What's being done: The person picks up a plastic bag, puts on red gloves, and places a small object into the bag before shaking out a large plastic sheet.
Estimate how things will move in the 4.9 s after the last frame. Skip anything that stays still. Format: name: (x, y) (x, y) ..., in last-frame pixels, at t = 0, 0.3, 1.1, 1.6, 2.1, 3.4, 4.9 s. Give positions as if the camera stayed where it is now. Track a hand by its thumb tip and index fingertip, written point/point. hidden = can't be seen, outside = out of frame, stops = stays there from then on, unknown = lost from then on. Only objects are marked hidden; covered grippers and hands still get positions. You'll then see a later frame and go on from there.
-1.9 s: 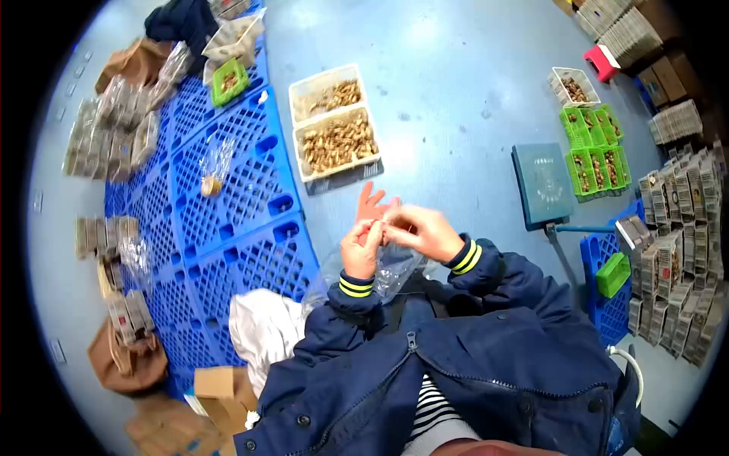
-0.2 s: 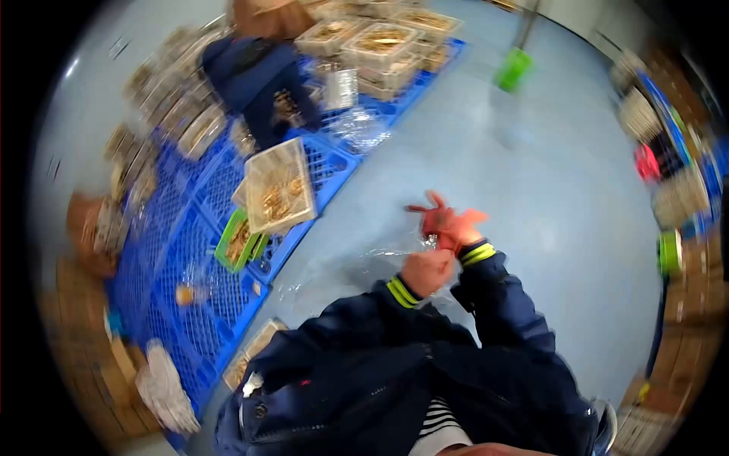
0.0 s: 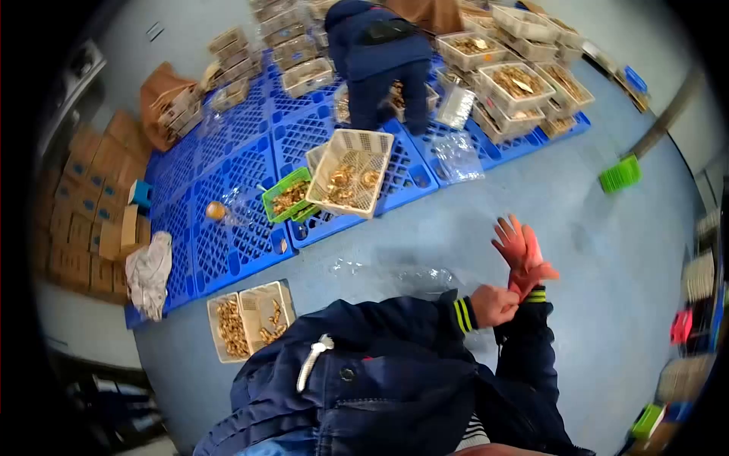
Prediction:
large clear plastic bag: (404, 280) (494, 206) (558, 107) (552, 76) (555, 28) (535, 48) (535, 48)
left hand: (516, 299)/(510, 298) (567, 210)/(563, 211) (552, 74)/(555, 80) (545, 52)/(544, 55) (585, 13)/(578, 12) (550, 52)/(550, 54) (552, 29)/(547, 26)
right hand: (542, 246)/(522, 218) (542, 183)/(538, 166) (582, 85)/(574, 87) (554, 54)/(551, 57) (569, 39)/(564, 38) (558, 47)/(551, 46) (556, 43)/(555, 45)

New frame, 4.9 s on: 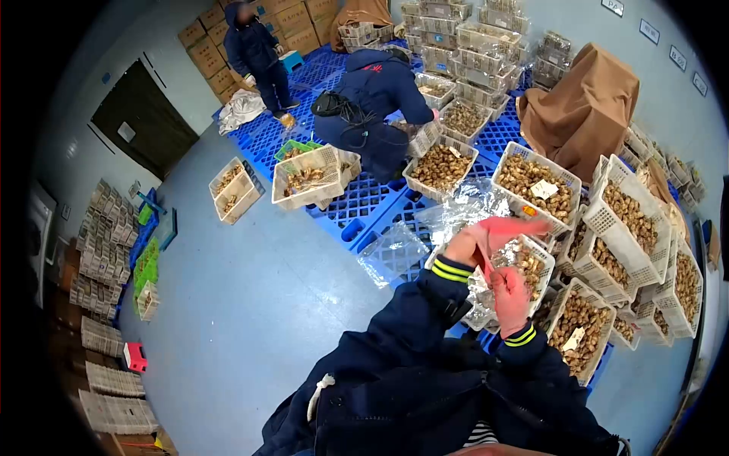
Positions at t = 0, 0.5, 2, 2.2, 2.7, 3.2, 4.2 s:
large clear plastic bag: (478, 222) (478, 222) (478, 222) (478, 222) (478, 222) (478, 222) (479, 249)
left hand: (515, 244)/(527, 233) (516, 251)/(516, 263) (519, 242)/(526, 223) (526, 253)/(530, 230) (506, 213)/(511, 206) (466, 242)/(481, 246) (437, 292)/(438, 294)
right hand: (492, 275)/(491, 276) (502, 261)/(501, 259) (494, 282)/(486, 286) (501, 279)/(499, 286) (507, 281)/(504, 281) (469, 296)/(475, 299) (513, 294)/(513, 293)

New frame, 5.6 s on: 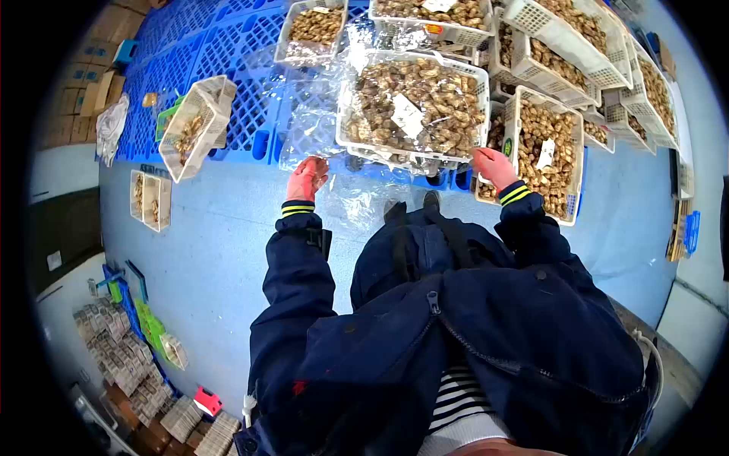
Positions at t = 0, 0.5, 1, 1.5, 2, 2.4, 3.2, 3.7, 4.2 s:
large clear plastic bag: (370, 125) (380, 120) (365, 124) (364, 118) (376, 98) (383, 114) (369, 120) (369, 122) (364, 123)
left hand: (311, 157)/(317, 153) (310, 161)/(316, 157) (312, 162)/(317, 158) (299, 153)/(306, 155) (359, 135)/(350, 142) (367, 147)/(360, 150) (349, 155)/(345, 161) (348, 161)/(347, 161) (355, 166)/(340, 172)
right hand: (477, 151)/(472, 150) (494, 167)/(491, 174) (491, 167)/(486, 168) (479, 166)/(479, 170) (375, 125)/(373, 120) (364, 134)/(364, 135) (356, 138)/(353, 139) (361, 139)/(362, 143) (351, 156)/(351, 157)

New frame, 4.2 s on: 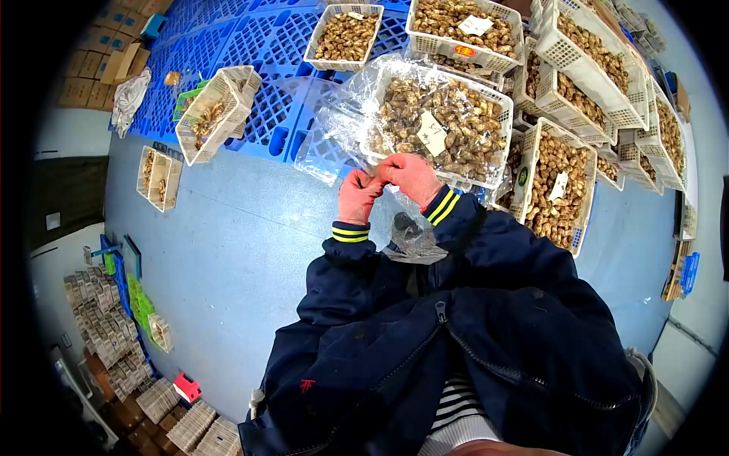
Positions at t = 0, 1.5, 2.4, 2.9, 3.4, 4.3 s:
left hand: (382, 177)/(367, 181) (362, 172)/(365, 178) (369, 183)/(369, 182) (362, 158)/(368, 174) (355, 151)/(367, 165) (363, 162)/(362, 170)
right hand: (382, 167)/(381, 168) (377, 208)/(381, 198) (375, 214)/(379, 205) (376, 190)/(378, 180) (396, 155)/(394, 157) (374, 179)/(375, 160)

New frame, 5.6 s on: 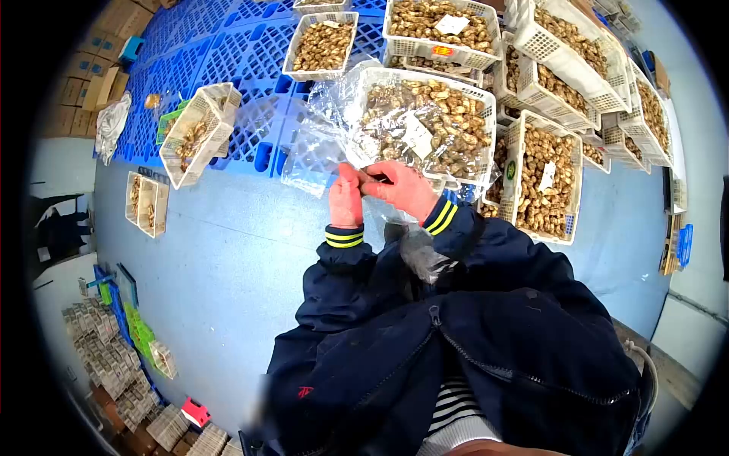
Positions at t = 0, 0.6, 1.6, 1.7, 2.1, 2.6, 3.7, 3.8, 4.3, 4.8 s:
large clear plastic bag: (387, 142) (379, 148) (378, 129) (378, 128) (388, 133) (414, 139) (426, 143) (417, 145) (416, 149) (409, 153)
left hand: (341, 163)/(364, 177) (326, 168)/(370, 163) (357, 164)/(368, 175) (351, 161)/(367, 176) (364, 170)/(370, 172) (342, 163)/(349, 170) (339, 169)/(342, 167) (340, 166)/(347, 171) (344, 166)/(351, 174) (343, 169)/(352, 176)
right hand: (371, 177)/(368, 173) (373, 164)/(367, 163) (373, 184)/(369, 170) (378, 177)/(374, 168) (382, 169)/(374, 163) (407, 138)/(397, 133) (443, 195)/(403, 187) (436, 190)/(402, 182) (443, 197)/(411, 191) (432, 206)/(404, 203)

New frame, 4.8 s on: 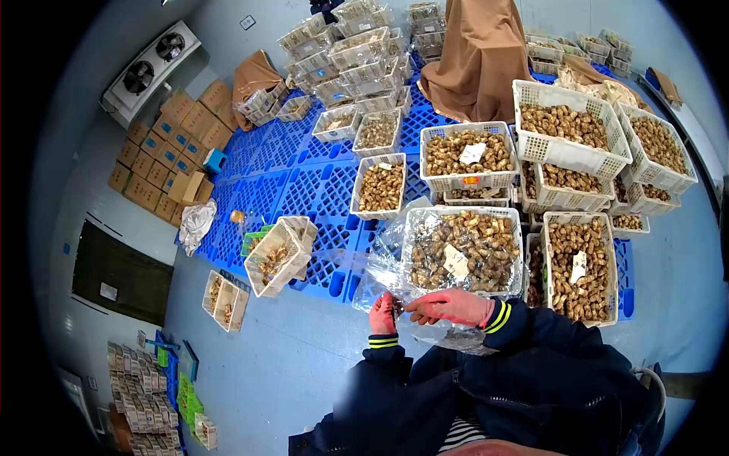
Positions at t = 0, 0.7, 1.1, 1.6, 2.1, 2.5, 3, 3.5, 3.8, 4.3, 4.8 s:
large clear plastic bag: (424, 276) (416, 273) (415, 272) (423, 275) (414, 276) (412, 275) (413, 280) (409, 283) (408, 282) (396, 280) (393, 278)
left hand: (385, 291)/(393, 297) (384, 289)/(392, 296) (384, 289)/(393, 295) (380, 288)/(388, 294) (379, 292)/(387, 298) (381, 292)/(389, 298) (380, 293)/(389, 299) (382, 293)/(390, 299) (381, 292)/(389, 298) (376, 283)/(386, 284) (381, 272)/(391, 265)
right hand: (424, 307)/(410, 308) (423, 302)/(411, 304) (424, 300)/(411, 303) (424, 297)/(411, 298) (421, 304)/(410, 306) (422, 309)/(410, 312) (421, 310)/(411, 315) (422, 309)/(411, 313) (419, 309)/(408, 313) (419, 288)/(412, 273) (409, 267)/(401, 262)

